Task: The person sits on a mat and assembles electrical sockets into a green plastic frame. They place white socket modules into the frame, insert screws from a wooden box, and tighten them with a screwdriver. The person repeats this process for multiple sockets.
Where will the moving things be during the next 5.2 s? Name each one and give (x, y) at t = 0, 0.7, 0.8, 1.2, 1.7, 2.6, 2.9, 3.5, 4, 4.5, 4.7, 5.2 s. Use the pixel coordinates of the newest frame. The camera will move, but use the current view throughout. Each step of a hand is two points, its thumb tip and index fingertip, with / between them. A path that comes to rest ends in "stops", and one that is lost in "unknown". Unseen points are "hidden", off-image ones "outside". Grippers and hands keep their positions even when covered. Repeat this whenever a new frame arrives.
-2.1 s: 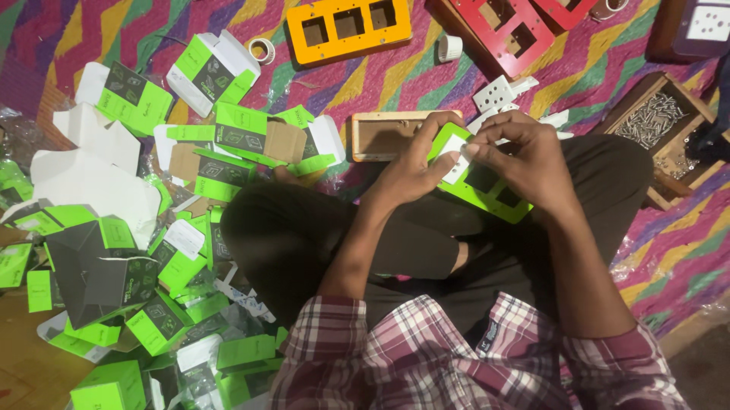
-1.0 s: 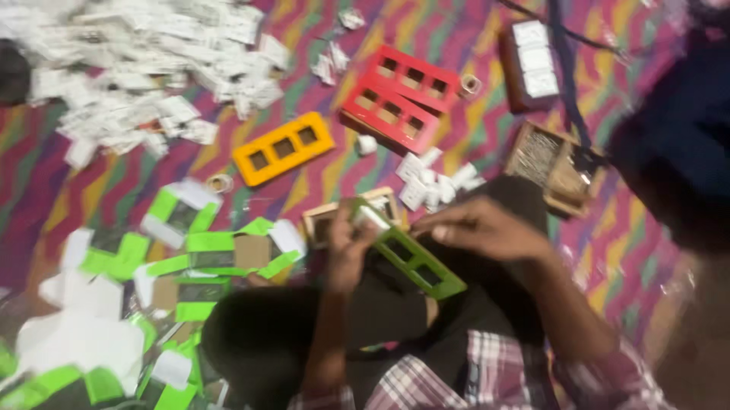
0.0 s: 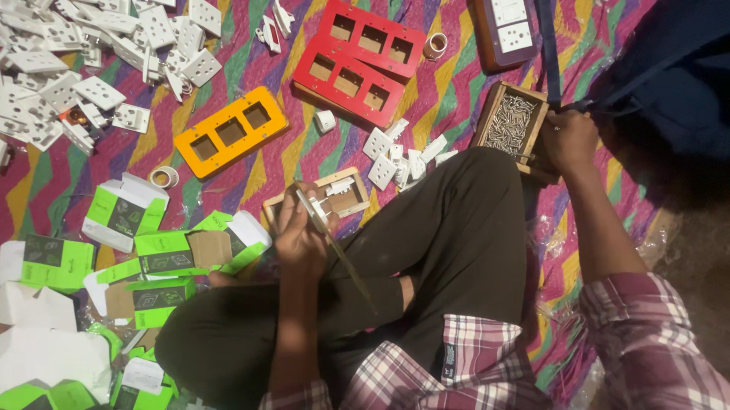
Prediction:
green plastic three-slot frame: (336, 251) (343, 249) (341, 249) (341, 247) (364, 266) (369, 264) (383, 265) (386, 269) (388, 259) (373, 259) (384, 250) (424, 226)
white square socket module: (316, 212) (320, 212) (319, 213) (322, 211) (354, 217) (354, 215) (364, 219) (366, 224) (360, 219) (343, 222) (349, 219) (376, 230)
left hand: (302, 206)/(303, 190) (308, 206)/(307, 187) (307, 205)/(306, 187) (304, 205)/(311, 183) (338, 213)/(344, 187) (346, 214)/(354, 187) (355, 222)/(360, 189) (355, 225)/(362, 186) (356, 219)/(357, 184) (336, 215)/(335, 184) (347, 214)/(344, 183) (379, 231)/(370, 211)
right hand: (546, 114)/(549, 118) (544, 129)/(543, 121) (543, 129)/(540, 123) (559, 119)/(562, 118) (370, 211)/(368, 207) (371, 214)/(370, 206) (380, 186)/(380, 198) (375, 202)/(367, 186) (363, 195)/(350, 185) (347, 210)/(336, 193) (351, 197)/(339, 197) (426, 147)/(420, 137)

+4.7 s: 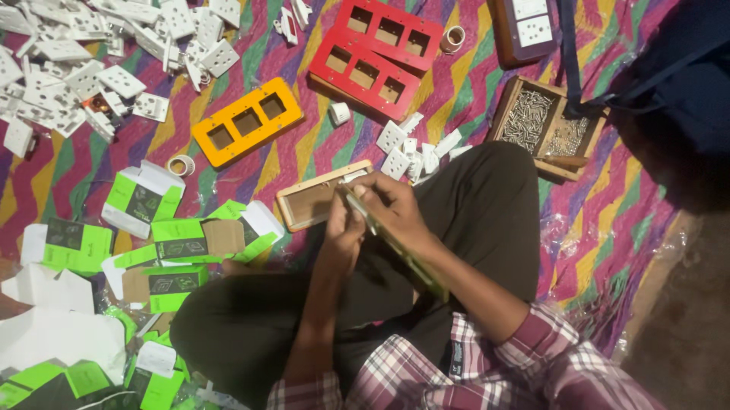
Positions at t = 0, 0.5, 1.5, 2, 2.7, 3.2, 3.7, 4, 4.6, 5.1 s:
green plastic three-slot frame: (394, 243) (434, 221) (337, 155) (358, 156) (362, 155) (332, 151) (332, 151) (343, 150) (358, 147) (359, 143)
white square socket module: (360, 212) (386, 223) (356, 194) (368, 200) (371, 196) (344, 198) (344, 198) (354, 188) (362, 189) (363, 190)
left hand: (359, 207)/(355, 176) (390, 224)/(381, 204) (370, 197)/(346, 168) (381, 205)/(360, 168) (384, 199)/(360, 167) (340, 201)/(341, 161) (331, 200)/(343, 166) (337, 194)/(345, 158) (350, 194)/(355, 157) (355, 199)/(359, 155)
right hand: (363, 190)/(351, 190) (438, 142)/(433, 132) (545, 113)/(545, 104) (396, 190)/(397, 181) (390, 187)/(388, 173) (556, 104)/(565, 94) (560, 139)/(565, 136) (570, 130)/(573, 127) (373, 190)/(369, 181) (374, 191)/(376, 185)

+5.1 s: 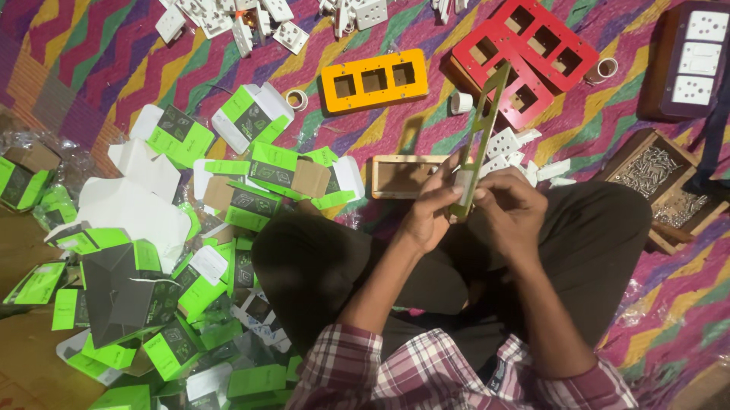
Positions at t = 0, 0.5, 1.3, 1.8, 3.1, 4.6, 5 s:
green plastic three-slot frame: (479, 140) (488, 151) (480, 150) (462, 148) (487, 158) (488, 206) (501, 216)
white square socket module: (463, 186) (471, 193) (471, 195) (455, 194) (452, 186) (464, 208) (470, 222)
left hand: (457, 192)/(467, 151) (463, 194)/(475, 152) (470, 191)/(456, 146) (478, 201)/(463, 156) (464, 204)/(450, 141) (463, 234)/(491, 161) (470, 246)/(502, 174)
right hand: (474, 191)/(478, 185) (503, 180)/(486, 183) (497, 178)/(482, 184) (475, 190)/(470, 189) (503, 187)/(518, 160) (494, 216)/(486, 194) (529, 234)/(509, 203)

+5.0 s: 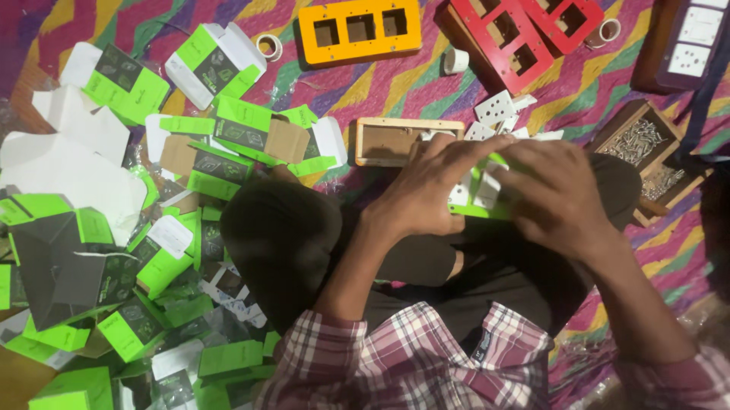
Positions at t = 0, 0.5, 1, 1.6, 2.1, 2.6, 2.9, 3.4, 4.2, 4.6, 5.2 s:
green plastic three-slot frame: (493, 186) (511, 159) (523, 171) (527, 163) (529, 158) (526, 163) (529, 165) (529, 167) (522, 164) (522, 164) (516, 171)
white square socket module: (460, 191) (465, 176) (474, 189) (481, 189) (483, 189) (484, 189) (486, 190) (483, 190) (469, 192) stops
narrow white switch module: (488, 187) (486, 165) (494, 179) (500, 180) (501, 179) (503, 179) (504, 178) hidden hidden hidden (491, 180)
left hand: (457, 217)/(498, 139) (478, 199)/(473, 129) (490, 208)/(486, 157) (493, 202)/(487, 163) (490, 202)/(489, 162) (495, 202)/(490, 165) (494, 204)/(493, 169) (490, 207)/(491, 167) (486, 204)/(475, 170) stops
right hand: (520, 205)/(504, 172) (669, 133)/(668, 127) (601, 154)/(611, 152) (532, 180)/(534, 168) (505, 178)/(508, 166) (506, 185)/(528, 146) (503, 185)/(530, 150) (502, 179)/(527, 156) (492, 182)/(498, 169) (486, 180)/(494, 169) (643, 141)/(646, 139)

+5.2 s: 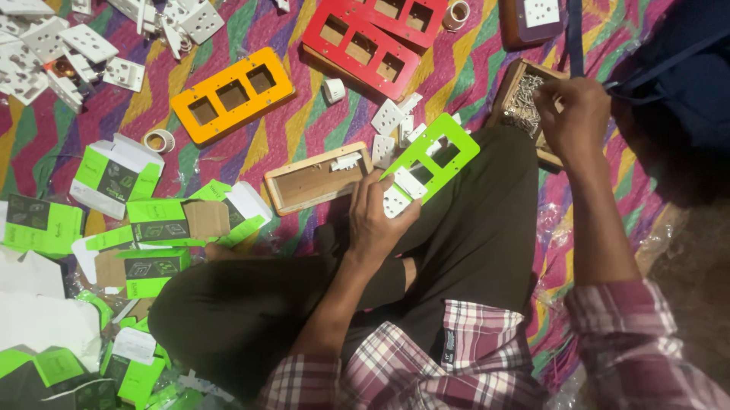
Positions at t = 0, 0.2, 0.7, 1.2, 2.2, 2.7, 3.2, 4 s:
green plastic three-slot frame: (428, 166) (427, 167) (429, 165) (433, 163) (439, 151) (438, 151) (433, 155) (429, 155)
white square socket module: (394, 202) (392, 201) (394, 201) (400, 198) (412, 194) (410, 194) (406, 195) (396, 198)
left hand: (415, 200)/(390, 179) (415, 200)/(389, 180) (415, 200)/(390, 179) (419, 197)/(395, 175) (427, 203)/(406, 173) (422, 202)/(404, 173) (412, 201)/(399, 174) (421, 199)/(385, 174)
right hand: (535, 95)/(537, 92) (525, 114)/(527, 109) (522, 98)/(532, 92) (545, 93)/(545, 93) (423, 173)/(415, 164) (425, 196)/(414, 177) (421, 198)/(410, 180) (411, 186)/(405, 175)

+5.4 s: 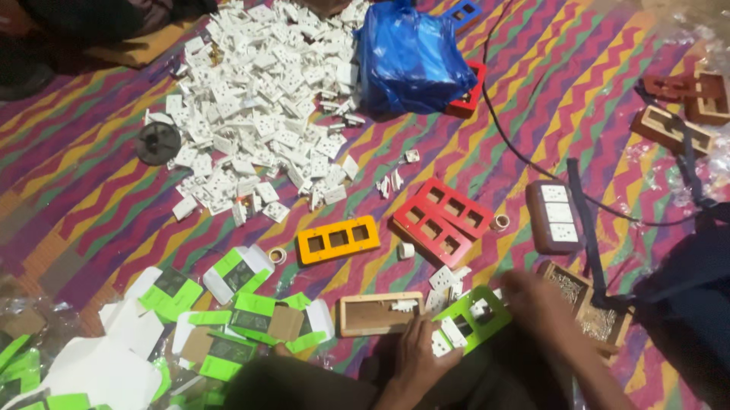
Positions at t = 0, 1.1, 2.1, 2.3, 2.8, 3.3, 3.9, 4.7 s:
green plastic three-slot frame: (470, 322) (468, 333) (476, 329) (477, 329) stops
white square socket module: (440, 343) (438, 355) (446, 354) (448, 354) (450, 355) stops
left hand: (460, 349)/(440, 322) (458, 358)/(437, 334) (464, 359)/(444, 333) (466, 359)/(445, 334) (468, 361)/(447, 333) (468, 361)/(448, 334) (466, 367)/(451, 338) (471, 363)/(454, 335)
right hand: (509, 293)/(506, 281) (568, 291)/(568, 287) (588, 333)/(588, 340) (587, 330)/(585, 335) (586, 333)/(582, 332) (583, 320)/(586, 327) (465, 329)/(464, 324) (462, 340)/(462, 318)

